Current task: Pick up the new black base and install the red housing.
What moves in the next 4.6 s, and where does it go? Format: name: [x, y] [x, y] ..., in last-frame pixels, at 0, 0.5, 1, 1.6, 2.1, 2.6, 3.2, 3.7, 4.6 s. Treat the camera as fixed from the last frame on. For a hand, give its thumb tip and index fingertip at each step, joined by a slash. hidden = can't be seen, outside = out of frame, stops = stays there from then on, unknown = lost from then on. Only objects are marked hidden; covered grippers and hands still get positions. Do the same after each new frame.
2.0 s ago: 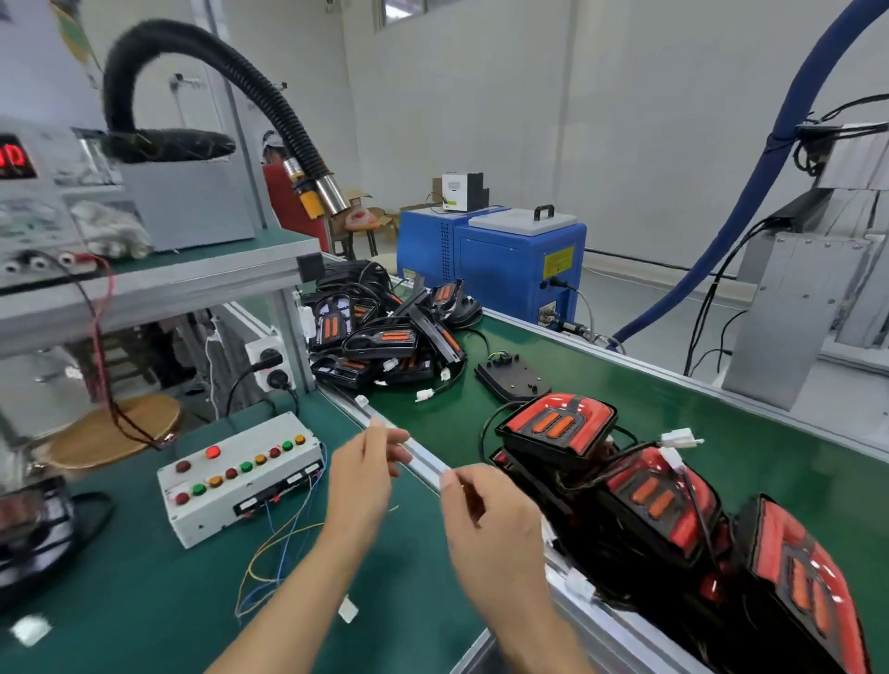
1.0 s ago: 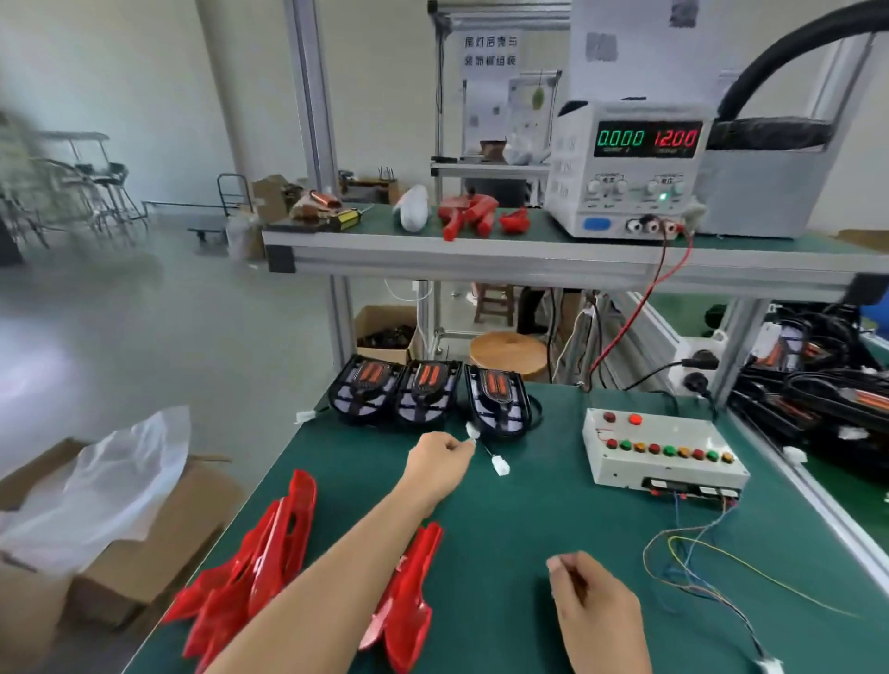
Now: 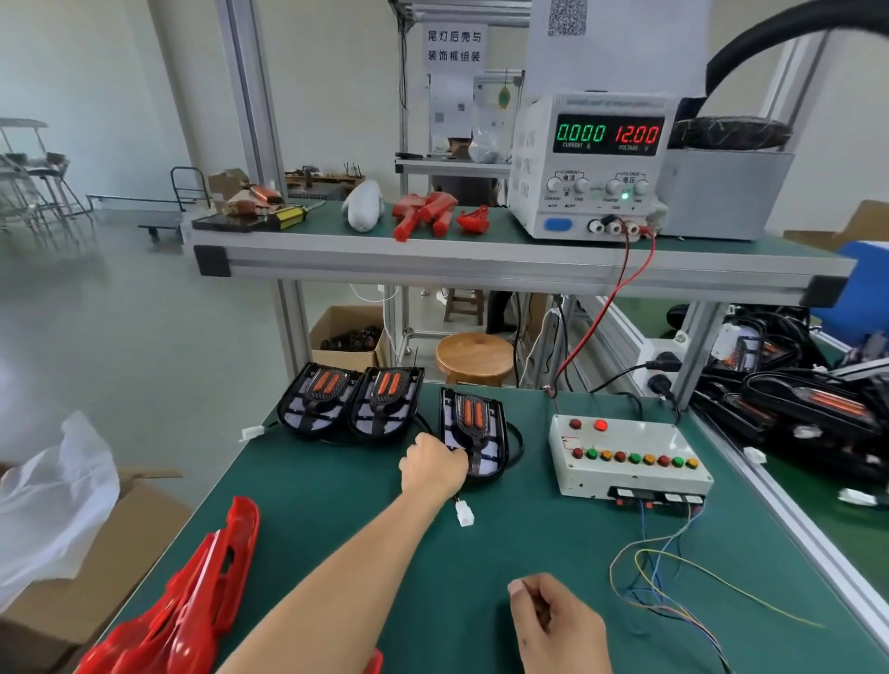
black tail light base with cable: [474, 432] [468, 454] [488, 470] [495, 501] [487, 528] [509, 581] [522, 630] [516, 657] [516, 657]
red curved housing piece: [364, 629] [364, 629] [364, 629] [364, 629] [364, 629] [364, 629] [364, 629] [367, 622] [470, 579]
left hand: [452, 454]/[431, 453] [425, 463]/[419, 467] [454, 488]/[442, 486] [440, 514]/[450, 509] [418, 522]/[434, 516] [465, 538]/[469, 534] [399, 514]/[392, 528] [393, 568]/[361, 579] [474, 573]/[458, 573]
right hand: [511, 589]/[513, 616] [516, 595]/[512, 620] [517, 592]/[511, 617] [511, 529]/[513, 535] [543, 563]/[556, 543] [578, 625]/[585, 657] outside/[624, 653] outside [557, 620]/[532, 652]

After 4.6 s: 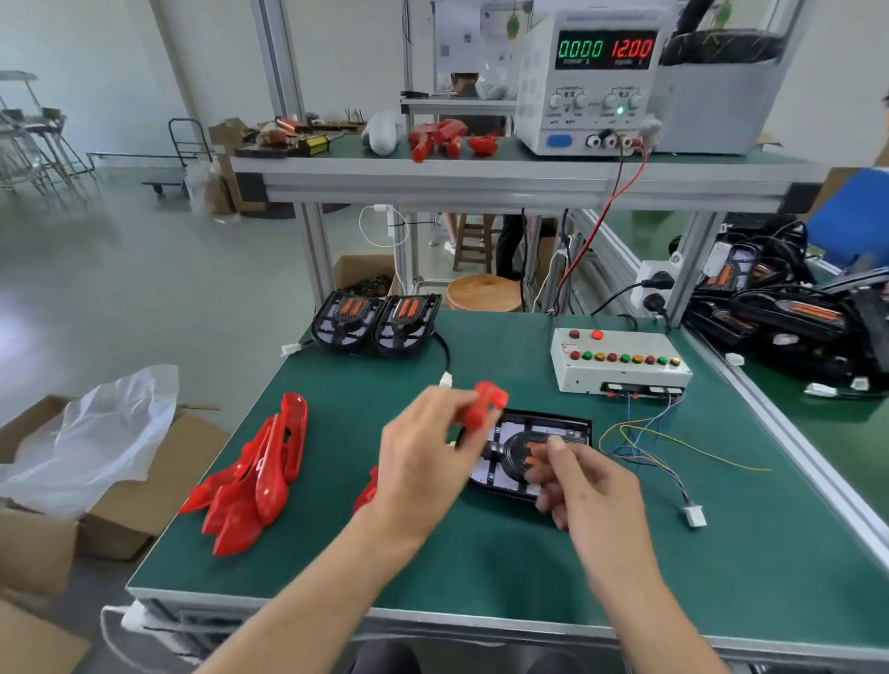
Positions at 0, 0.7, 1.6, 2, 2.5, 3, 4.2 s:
black tail light base with cable: [525, 454] [525, 454] [528, 445] [529, 437] [525, 433] [507, 427] [510, 449]
red curved housing piece: [483, 406] [528, 420] [519, 474] [515, 464] [515, 458] [501, 454] [501, 475]
left hand: [486, 407]/[474, 405] [466, 472]/[474, 453] [474, 451]/[481, 465] [500, 445]/[473, 441] [503, 444]/[471, 422] [476, 436]/[465, 420] [445, 444]/[455, 432]
right hand: [549, 441]/[530, 460] [526, 445]/[541, 449] [548, 501]/[549, 483] [543, 489]/[540, 473] [546, 482]/[548, 456] [551, 480]/[552, 458] [554, 508]/[556, 493]

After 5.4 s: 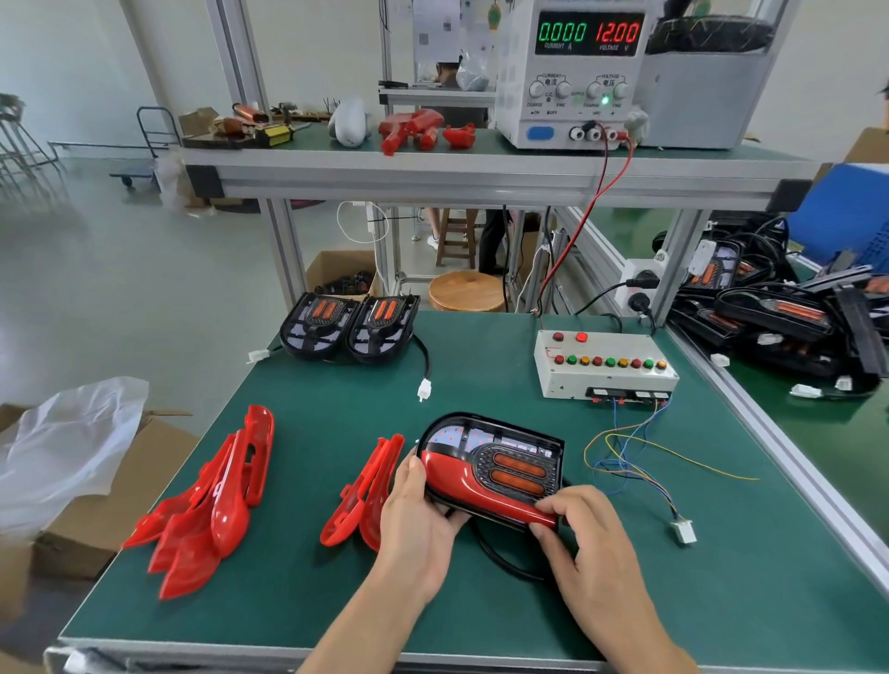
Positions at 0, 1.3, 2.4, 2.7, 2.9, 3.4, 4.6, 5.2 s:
left hand: [419, 459]/[441, 449] [489, 491]/[429, 427] [484, 475]/[436, 424] [492, 470]/[437, 424] [498, 483]/[439, 426] [493, 484]/[434, 427] [475, 468]/[447, 429] [473, 472]/[438, 427]
right hand: [536, 530]/[538, 515] [542, 521]/[544, 511] [547, 523]/[549, 520] [548, 523]/[551, 520] [553, 519]/[554, 516] [547, 526]/[550, 517] [557, 491]/[570, 478] [555, 486]/[528, 472]

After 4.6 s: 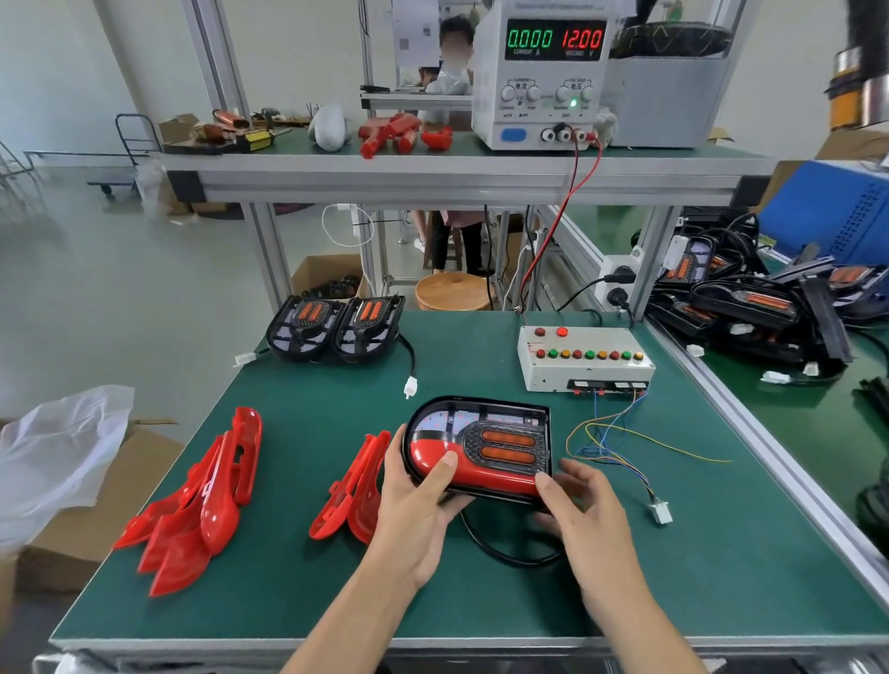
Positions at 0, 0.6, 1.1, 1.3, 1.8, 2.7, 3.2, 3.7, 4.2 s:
left hand: [458, 457]/[431, 422] [457, 461]/[423, 420] [460, 462]/[421, 422] [452, 454]/[414, 418] [459, 459]/[438, 434] [424, 431]/[436, 431] [420, 427]/[433, 428] [414, 435]/[427, 436] [430, 438]/[436, 442]
right hand: [539, 478]/[550, 465] [536, 473]/[510, 459] [536, 470]/[514, 458] [534, 473]/[514, 459] [535, 478]/[514, 466] [533, 482]/[516, 465] [533, 484]/[516, 466] [536, 488]/[519, 473] [543, 501]/[525, 485]

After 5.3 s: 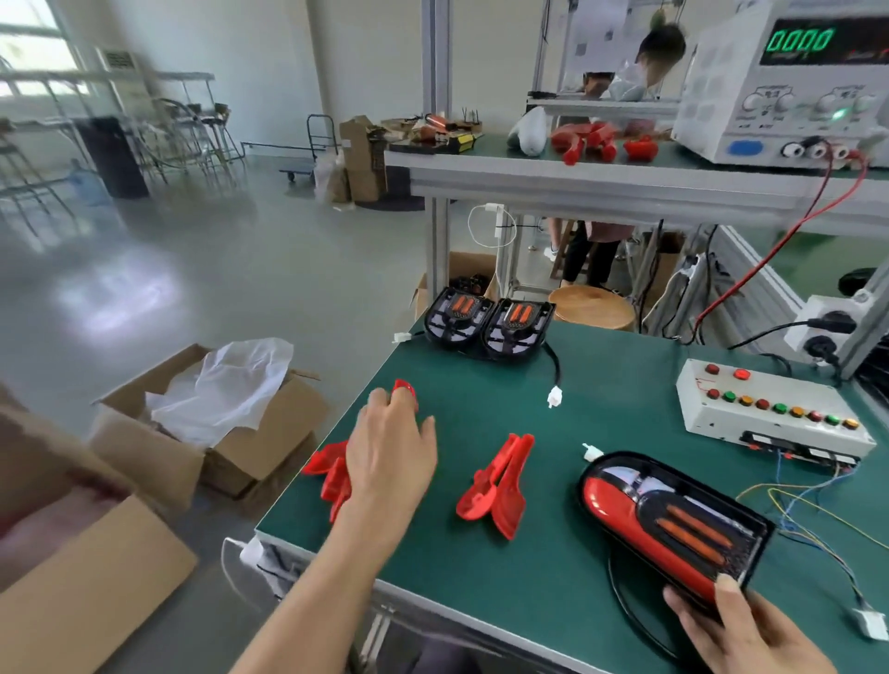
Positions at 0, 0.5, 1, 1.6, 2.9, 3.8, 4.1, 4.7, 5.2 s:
narrow red housing piece: [403, 393] [422, 405] [439, 416] [655, 424] [449, 401] [476, 411] stops
red curved housing piece: [388, 459] [388, 459] [388, 459] [388, 459] [404, 454] [501, 370] [608, 412] [677, 461] [665, 476]

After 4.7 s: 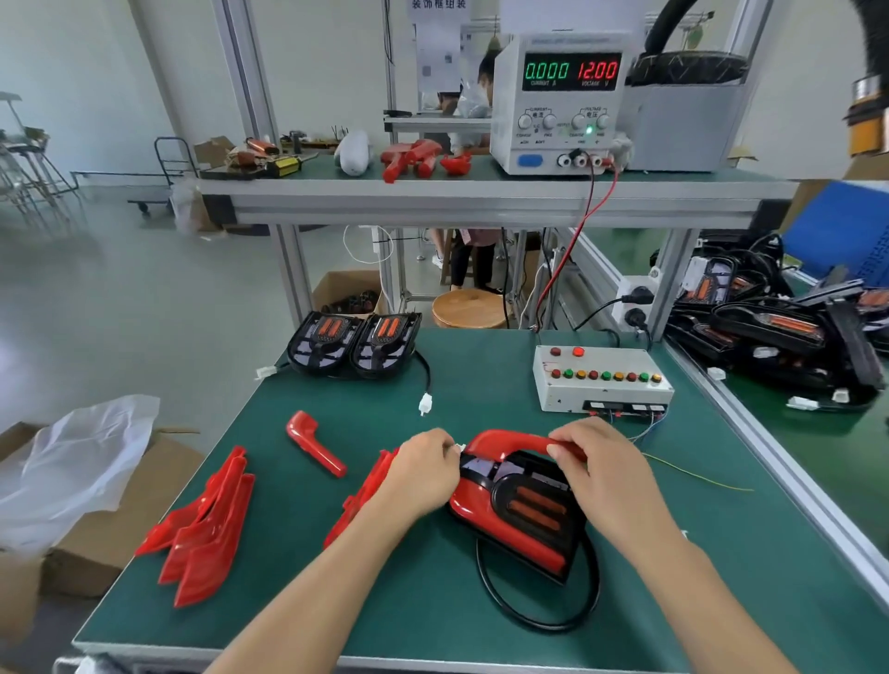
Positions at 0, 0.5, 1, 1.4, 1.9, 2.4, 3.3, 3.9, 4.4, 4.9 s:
black tail light base with cable: [518, 507] [515, 509] [515, 516] [514, 515] [517, 515] [514, 517] [507, 525] stops
red curved housing piece: [497, 528] [497, 531] [498, 538] [496, 540] [499, 540] [496, 542] [496, 557] stops
red curved housing piece: [517, 445] [509, 460] [509, 466] [507, 470] [510, 468] [509, 471] [503, 481] stops
left hand: [451, 443]/[452, 454] [462, 435]/[470, 467] [469, 431]/[479, 461] [469, 436]/[474, 469] [475, 433]/[477, 467] [483, 458]/[480, 459] [484, 477]/[474, 466] [483, 481]/[473, 467] [469, 466]/[479, 476] [485, 470]/[477, 483]
right hand: [554, 448]/[551, 443] [553, 469]/[543, 466] [556, 487]/[547, 468] [556, 495]/[543, 475] [554, 493]/[546, 470] [553, 494]/[545, 469] [558, 482]/[559, 457] stops

